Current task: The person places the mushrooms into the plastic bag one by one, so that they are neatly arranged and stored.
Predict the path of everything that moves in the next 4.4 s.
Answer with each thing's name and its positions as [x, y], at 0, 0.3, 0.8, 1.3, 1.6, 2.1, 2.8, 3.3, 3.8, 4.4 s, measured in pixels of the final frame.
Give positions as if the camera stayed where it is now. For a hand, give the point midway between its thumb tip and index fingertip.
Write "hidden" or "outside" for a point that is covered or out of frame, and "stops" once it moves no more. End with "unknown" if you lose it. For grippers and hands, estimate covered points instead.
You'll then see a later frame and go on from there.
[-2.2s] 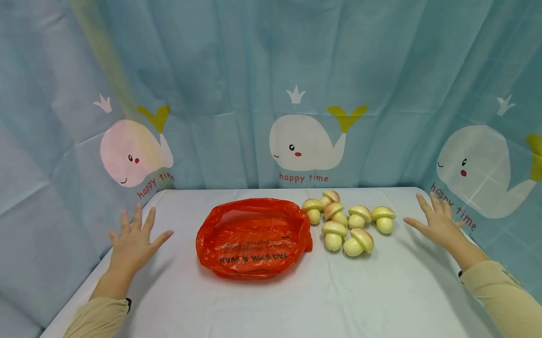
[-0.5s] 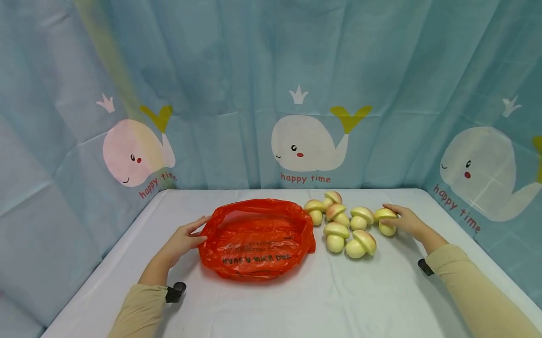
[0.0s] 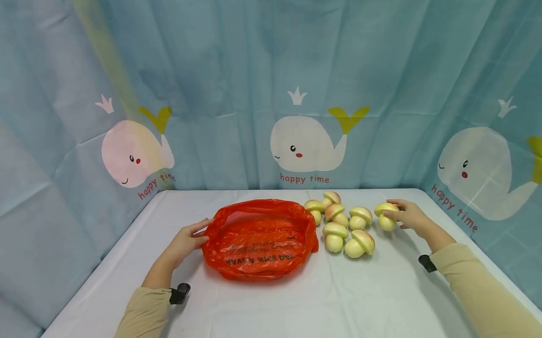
pale yellow toy mushroom: [387, 216] [386, 207] [376, 202] [362, 200] [354, 199] [343, 196] [331, 193] [322, 190] [313, 192] [297, 196]
right hand: [383, 207] [383, 200] [375, 196] [359, 193] [351, 191] [339, 189] [328, 186] [318, 188] [308, 188] [291, 193]

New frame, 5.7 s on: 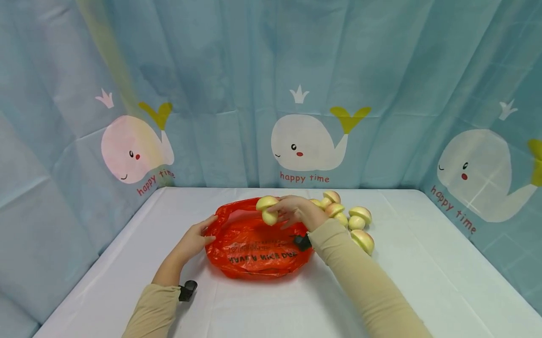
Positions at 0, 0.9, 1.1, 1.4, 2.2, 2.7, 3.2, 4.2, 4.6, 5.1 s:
pale yellow toy mushroom: [268, 209] [241, 222] stops
right hand: [265, 208] [237, 224] [235, 224] [233, 226] [231, 222] [242, 216] [267, 198] [326, 186] [345, 185] [364, 187]

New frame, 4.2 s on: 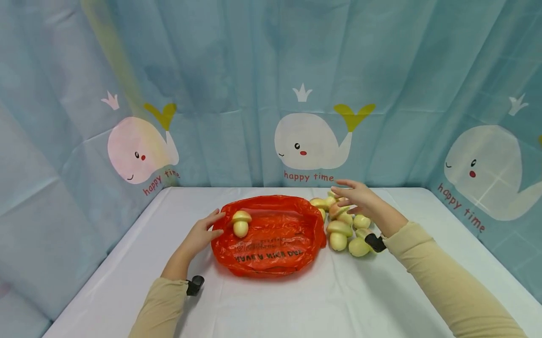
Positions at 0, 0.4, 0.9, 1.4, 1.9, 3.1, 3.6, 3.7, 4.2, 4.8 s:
pale yellow toy mushroom: [362, 221] [362, 221] [362, 221] [362, 221] [362, 221] [362, 221] [363, 216] [364, 215] [368, 208] [368, 200]
right hand: [330, 184] [349, 184] [369, 185] [376, 194] [371, 201] [362, 209] [361, 209] [362, 208] [367, 202] [367, 194]

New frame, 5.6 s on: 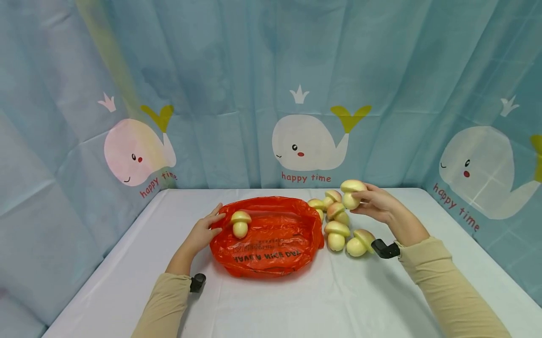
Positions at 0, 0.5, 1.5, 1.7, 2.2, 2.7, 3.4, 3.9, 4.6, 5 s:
pale yellow toy mushroom: [352, 193] [342, 190] [311, 194] [306, 193] [294, 197] [278, 204] [268, 215] [265, 220] stops
right hand: [347, 190] [337, 187] [307, 193] [301, 193] [288, 196] [271, 205] [264, 216] [263, 223] stops

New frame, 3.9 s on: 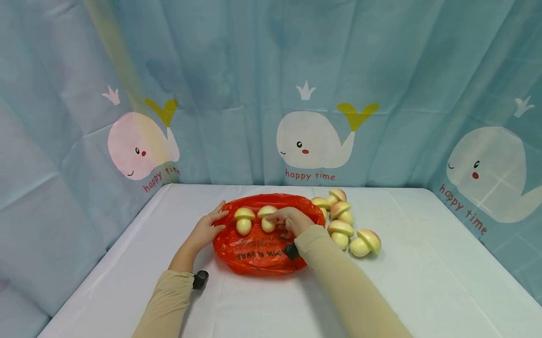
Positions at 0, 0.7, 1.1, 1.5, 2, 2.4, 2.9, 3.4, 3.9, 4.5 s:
right hand: [265, 220] [265, 220] [264, 220] [265, 221] [279, 210] [304, 199] [345, 199] [359, 219] [362, 236] [363, 239]

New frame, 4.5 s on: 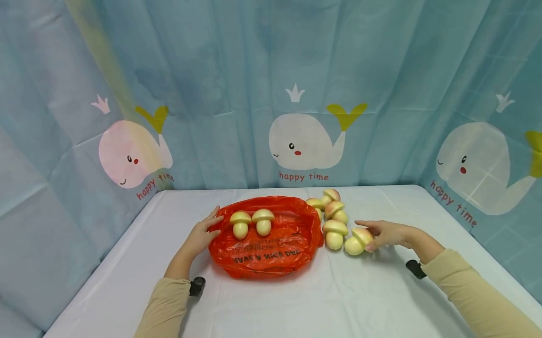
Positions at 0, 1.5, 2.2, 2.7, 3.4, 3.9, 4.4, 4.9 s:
pale yellow toy mushroom: [359, 241] [361, 196] [343, 189] [322, 193] [292, 198] [284, 207] [285, 209] [284, 213]
right hand: [357, 237] [360, 190] [338, 187] [317, 192] [289, 197] [281, 207] [279, 212] [280, 216]

